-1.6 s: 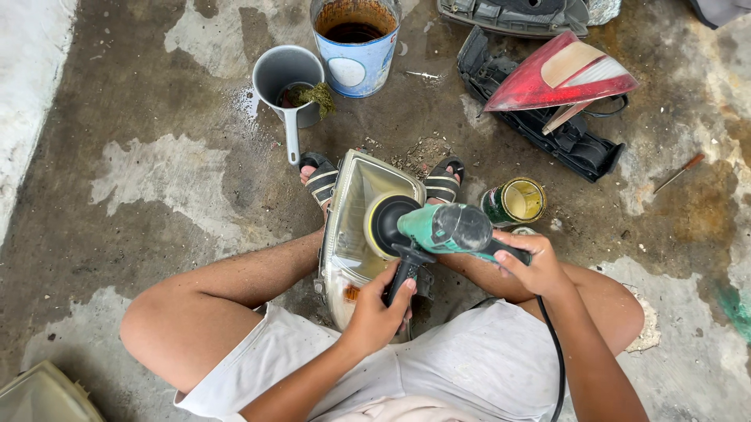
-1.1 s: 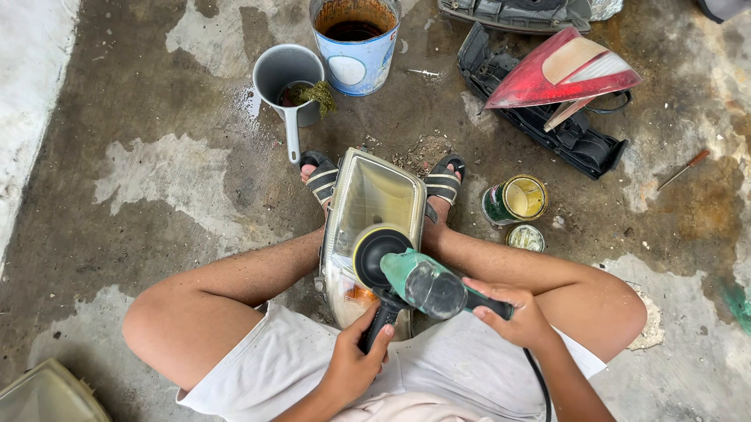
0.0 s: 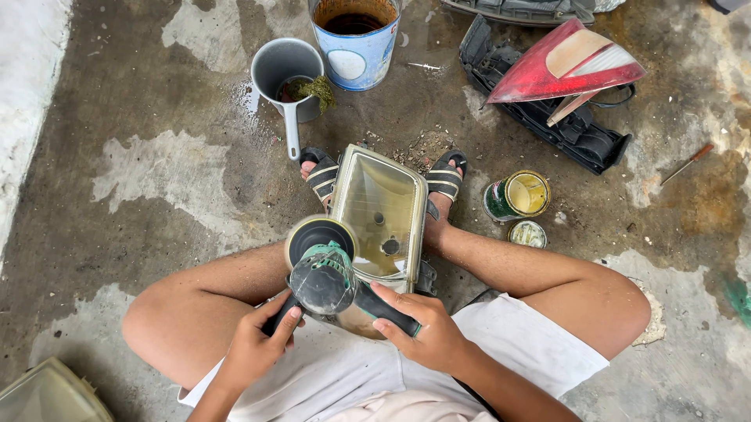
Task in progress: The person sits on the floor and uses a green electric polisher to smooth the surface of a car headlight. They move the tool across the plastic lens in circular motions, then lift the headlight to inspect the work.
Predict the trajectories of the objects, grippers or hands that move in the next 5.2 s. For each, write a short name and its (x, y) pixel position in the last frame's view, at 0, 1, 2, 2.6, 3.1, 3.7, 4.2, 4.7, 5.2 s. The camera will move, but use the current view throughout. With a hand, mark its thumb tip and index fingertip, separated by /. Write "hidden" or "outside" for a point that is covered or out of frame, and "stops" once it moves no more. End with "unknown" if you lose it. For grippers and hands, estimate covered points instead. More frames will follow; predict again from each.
green electric polisher: (324, 277) (348, 159) (425, 215) (395, 283) (333, 279) (338, 259) (343, 250) (334, 254) (394, 221)
left hand: (297, 312)/(301, 288) (320, 210)/(322, 196) (386, 261)/(380, 240) (354, 326)/(354, 296) (300, 319)/(301, 294) (303, 297)/(309, 274) (306, 288)/(313, 269) (302, 293)/(308, 273) (350, 258)/(347, 238)
right hand: (377, 323)/(375, 284) (409, 191)/(400, 167) (481, 258)/(476, 231) (452, 327)/(454, 299) (382, 328)/(379, 294) (386, 310)/(386, 274) (389, 301)/(389, 266) (382, 304)/(380, 270) (441, 276)/(442, 244)

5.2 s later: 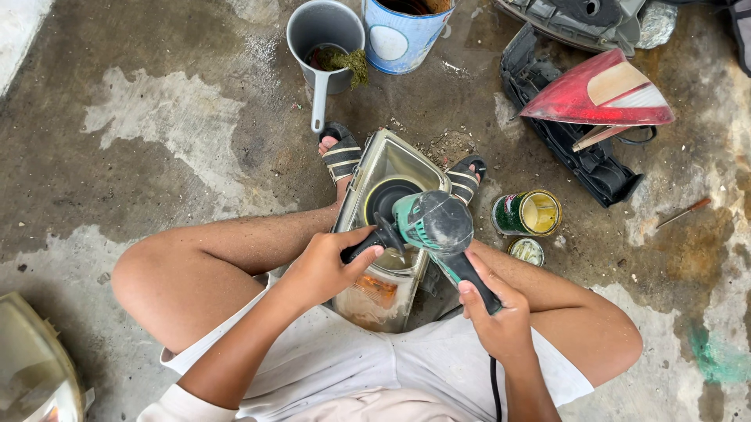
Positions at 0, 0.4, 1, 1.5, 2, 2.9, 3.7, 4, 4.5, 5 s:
green electric polisher: (427, 220) (367, 245) (413, 216) (404, 233) (348, 286) (423, 311) (353, 301) (365, 310) (420, 334) (407, 330)
left hand: (379, 251)/(373, 228) (328, 279)/(331, 256) (372, 256)/(364, 236) (367, 277)/(360, 256) (319, 324)/(313, 297) (381, 346)/(373, 311) (315, 332)/(310, 301) (324, 342)/(320, 310) (378, 364)/(371, 327) (362, 359)/(356, 322)
right hand: (464, 285)/(468, 253) (412, 305)/(415, 270) (467, 272)/(458, 241) (463, 280)/(454, 249) (401, 339)/(401, 303) (460, 369)/(461, 345) (394, 359)/(398, 323) (405, 368)/(407, 331) (453, 385)/(448, 373) (440, 380)/(436, 351)

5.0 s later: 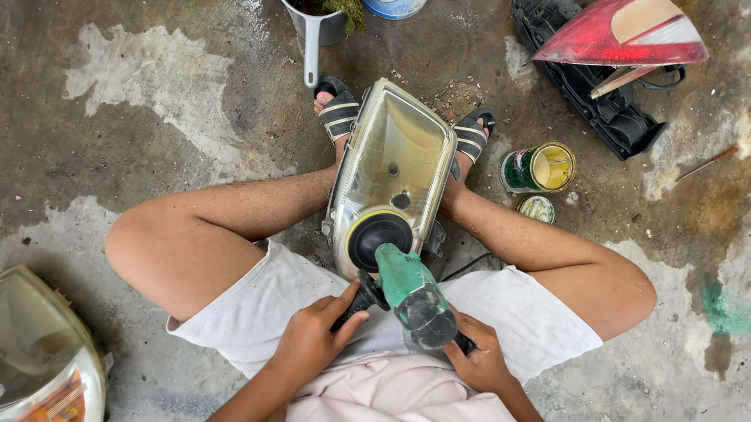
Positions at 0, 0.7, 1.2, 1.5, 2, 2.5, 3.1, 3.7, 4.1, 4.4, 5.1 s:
green electric polisher: (410, 288) (360, 274) (322, 266) (364, 298) (522, 258) (579, 291) (613, 318) (617, 320) (614, 318) (619, 317) (663, 358)
clear car headlight with amber indicator: (390, 178) (390, 178) (390, 178) (390, 178) (381, 210) (392, 201) (418, 213) (414, 212) (421, 207) (436, 214) (465, 251)
left hand: (364, 318)/(356, 282) (321, 308)/(314, 276) (288, 306)/(279, 276) (314, 338)/(304, 304) (341, 178)/(328, 145) (386, 111)/(343, 99) (409, 111)/(383, 113) (399, 105)/(393, 115) (409, 79)/(407, 112) (436, 80)/(440, 120) (594, 191)/(513, 193)
right hand: (444, 336)/(440, 308) (398, 326)/(401, 286) (370, 316)/(370, 269) (371, 327)/(367, 294) (486, 282)/(499, 314) (531, 309)/(535, 326) (560, 333)/(561, 334) (565, 341)/(563, 348) (563, 337)/(555, 345) (565, 337)/(559, 339) (600, 376)/(590, 350)

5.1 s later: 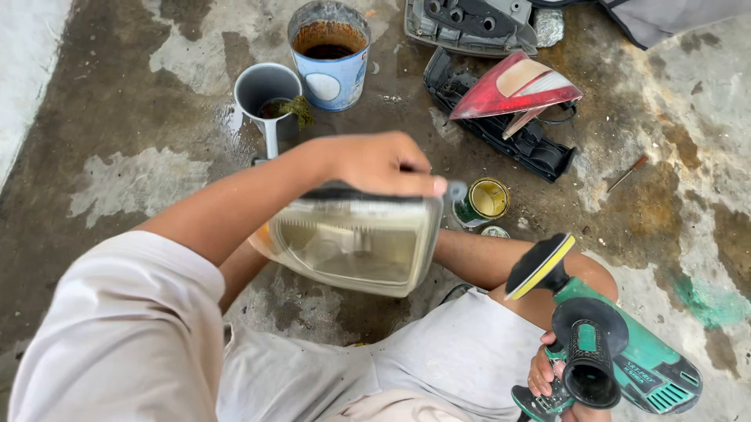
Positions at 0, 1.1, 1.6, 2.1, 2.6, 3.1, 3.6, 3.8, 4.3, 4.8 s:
green electric polisher: (601, 331) (509, 275) (467, 256) (494, 262) (507, 272) (506, 271) (520, 271) (519, 261) stops
clear car headlight with amber indicator: (350, 237) (328, 258) (328, 262) (336, 256) (377, 248) (364, 234) (357, 249) (360, 248) (359, 252) (352, 255)
left hand: (444, 188)/(404, 204) (387, 361)/(382, 326) (264, 228)/(289, 241) (284, 233)/(322, 243) (326, 236)/(341, 262) (266, 160)/(293, 169) (309, 259)/(304, 283) (310, 256)/(306, 274) (314, 257)/(313, 277) (314, 229)/(323, 239)
right hand: (556, 362)/(545, 341) (484, 317)/(484, 331) (445, 302)/(447, 310) (468, 303)/(472, 320) (478, 312)/(481, 331) (477, 308)/(480, 326) (487, 313)/(490, 325) (490, 306)/(488, 316) (498, 297)/(488, 300) (498, 303)/(484, 298)

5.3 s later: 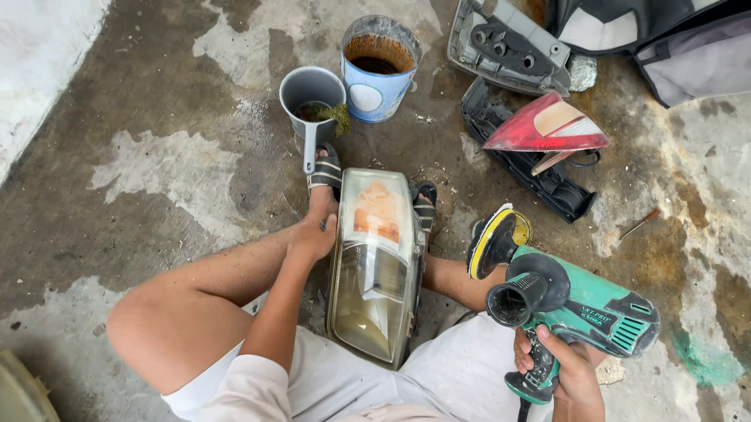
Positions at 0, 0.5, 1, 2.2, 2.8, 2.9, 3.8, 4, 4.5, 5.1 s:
green electric polisher: (563, 295) (564, 260) (561, 253) (558, 268) (556, 271) (556, 273) (581, 290) (589, 297) (604, 319) (620, 318)
clear car headlight with amber indicator: (374, 265) (372, 262) (376, 252) (376, 252) (378, 256) (380, 250) (372, 257) (380, 262) (373, 270) (371, 275)
blue paint bucket: (379, 69) (379, 69) (383, 37) (391, 105) (395, 122) stops
left hand: (334, 215)/(322, 217) (338, 160)/(337, 185) (384, 102)/(382, 76) (358, 152)/(352, 168) (372, 157)/(365, 164) (371, 147)/(364, 156) (394, 146)/(375, 143) (400, 146)/(365, 168) (396, 149)/(366, 175) (384, 152)/(357, 178)
right hand: (538, 328)/(525, 330) (538, 292)/(528, 310) (535, 281)/(524, 300) (532, 299)/(518, 309) (531, 297)/(518, 321) (530, 301)/(520, 319) (550, 319)/(529, 307) (556, 325)/(534, 308) (568, 345)/(546, 328) (583, 351)/(556, 332)

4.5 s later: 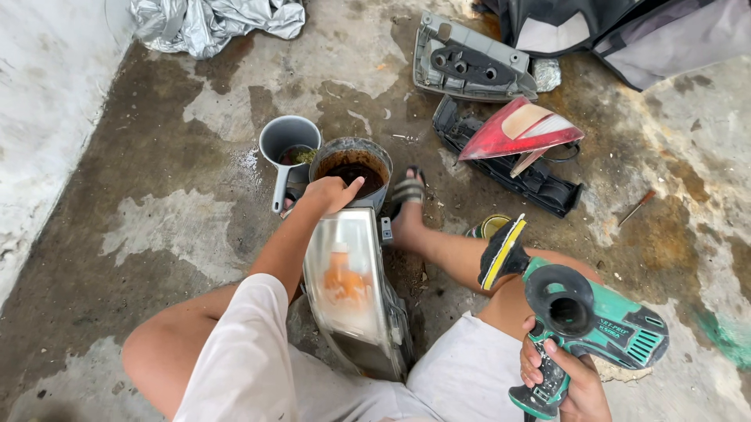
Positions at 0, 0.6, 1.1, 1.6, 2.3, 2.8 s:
green electric polisher: (577, 307) (586, 304) (579, 299) (579, 299) (548, 293) (570, 306)
clear car headlight with amber indicator: (354, 293) (352, 298) (362, 287) (371, 284) (357, 288) (374, 285)
left hand: (363, 177)/(341, 205) (352, 181)/(331, 209) (338, 172)/(327, 188) (324, 176)/(313, 199) (316, 205)/(312, 226) (358, 175)/(327, 199)
right hand: (547, 339)/(526, 326) (556, 342)/(531, 327) (558, 339)/(532, 326) (558, 341)/(531, 326) (532, 336)/(509, 323) (551, 352)/(524, 334)

